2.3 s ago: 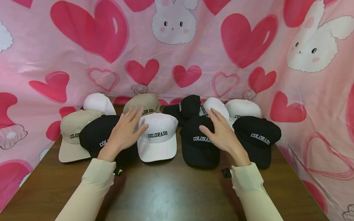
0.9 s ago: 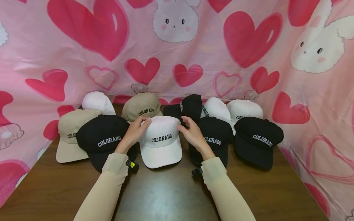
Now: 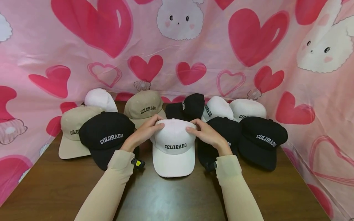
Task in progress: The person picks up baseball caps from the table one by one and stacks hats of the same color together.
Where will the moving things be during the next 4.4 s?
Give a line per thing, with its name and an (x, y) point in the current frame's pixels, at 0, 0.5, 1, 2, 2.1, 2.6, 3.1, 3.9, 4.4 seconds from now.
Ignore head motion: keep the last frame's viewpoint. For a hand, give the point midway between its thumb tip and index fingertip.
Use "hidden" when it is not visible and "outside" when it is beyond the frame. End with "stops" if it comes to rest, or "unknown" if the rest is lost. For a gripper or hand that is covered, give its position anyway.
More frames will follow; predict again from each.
white Colorado baseball cap: (218, 109) (218, 109) (218, 109) (218, 109) (218, 109) (218, 109) (216, 108) (225, 102) (230, 80)
left hand: (163, 124) (166, 128) (165, 128) (163, 122) (163, 121) (166, 115) (168, 116) (167, 116) (164, 114)
right hand: (188, 128) (191, 132) (185, 131) (190, 125) (195, 120) (229, 97) (228, 110) (232, 94) (241, 74)

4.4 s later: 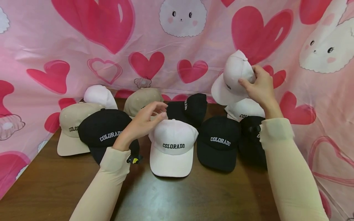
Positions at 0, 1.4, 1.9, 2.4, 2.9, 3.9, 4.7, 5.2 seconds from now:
white Colorado baseball cap: (233, 79) (180, 128) (179, 141) (175, 140) (173, 142) stops
left hand: (166, 112) (163, 105) (167, 117) (163, 114) (159, 117) (160, 122) (163, 122) (164, 122)
right hand: (243, 73) (201, 118) (198, 123) (194, 115) (189, 119) (185, 125) stops

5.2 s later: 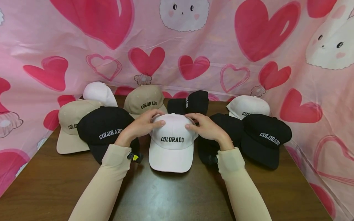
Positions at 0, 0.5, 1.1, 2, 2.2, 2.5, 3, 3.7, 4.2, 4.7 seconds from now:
white Colorado baseball cap: (248, 106) (248, 106) (248, 106) (248, 106) (248, 106) (248, 106) (246, 106) (248, 102) (248, 92) (245, 75)
left hand: (164, 119) (164, 120) (164, 117) (169, 114) (174, 117) (177, 119) unknown
right hand: (185, 122) (187, 122) (198, 113) (237, 91) (248, 92) (254, 94) (256, 99) (259, 95) (261, 78) (262, 64)

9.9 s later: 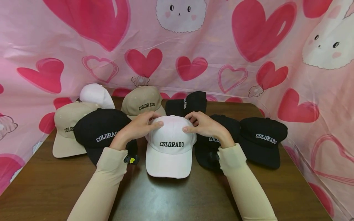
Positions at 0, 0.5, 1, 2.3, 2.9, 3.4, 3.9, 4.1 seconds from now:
white Colorado baseball cap: (96, 95) (96, 95) (96, 95) (96, 95) (108, 101) (108, 97) (106, 88) hidden
left hand: (161, 122) (161, 121) (158, 118) (115, 89) (107, 100) (102, 93) (100, 73) unknown
right hand: (185, 125) (185, 126) (190, 120) stops

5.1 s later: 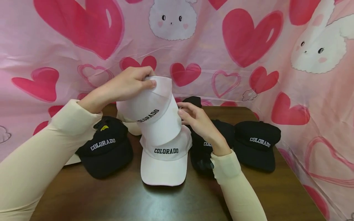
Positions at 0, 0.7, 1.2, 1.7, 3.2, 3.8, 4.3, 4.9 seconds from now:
white Colorado baseball cap: (152, 110) (157, 111) (159, 108) (159, 112) (163, 131) (167, 137) (166, 145) (165, 148)
left hand: (153, 81) (158, 76) (132, 78) (135, 91) (148, 100) (154, 112) (154, 119) (153, 125)
right hand: (177, 109) (178, 112) (181, 109) (180, 113) (182, 109) (186, 116) (185, 124) (183, 129)

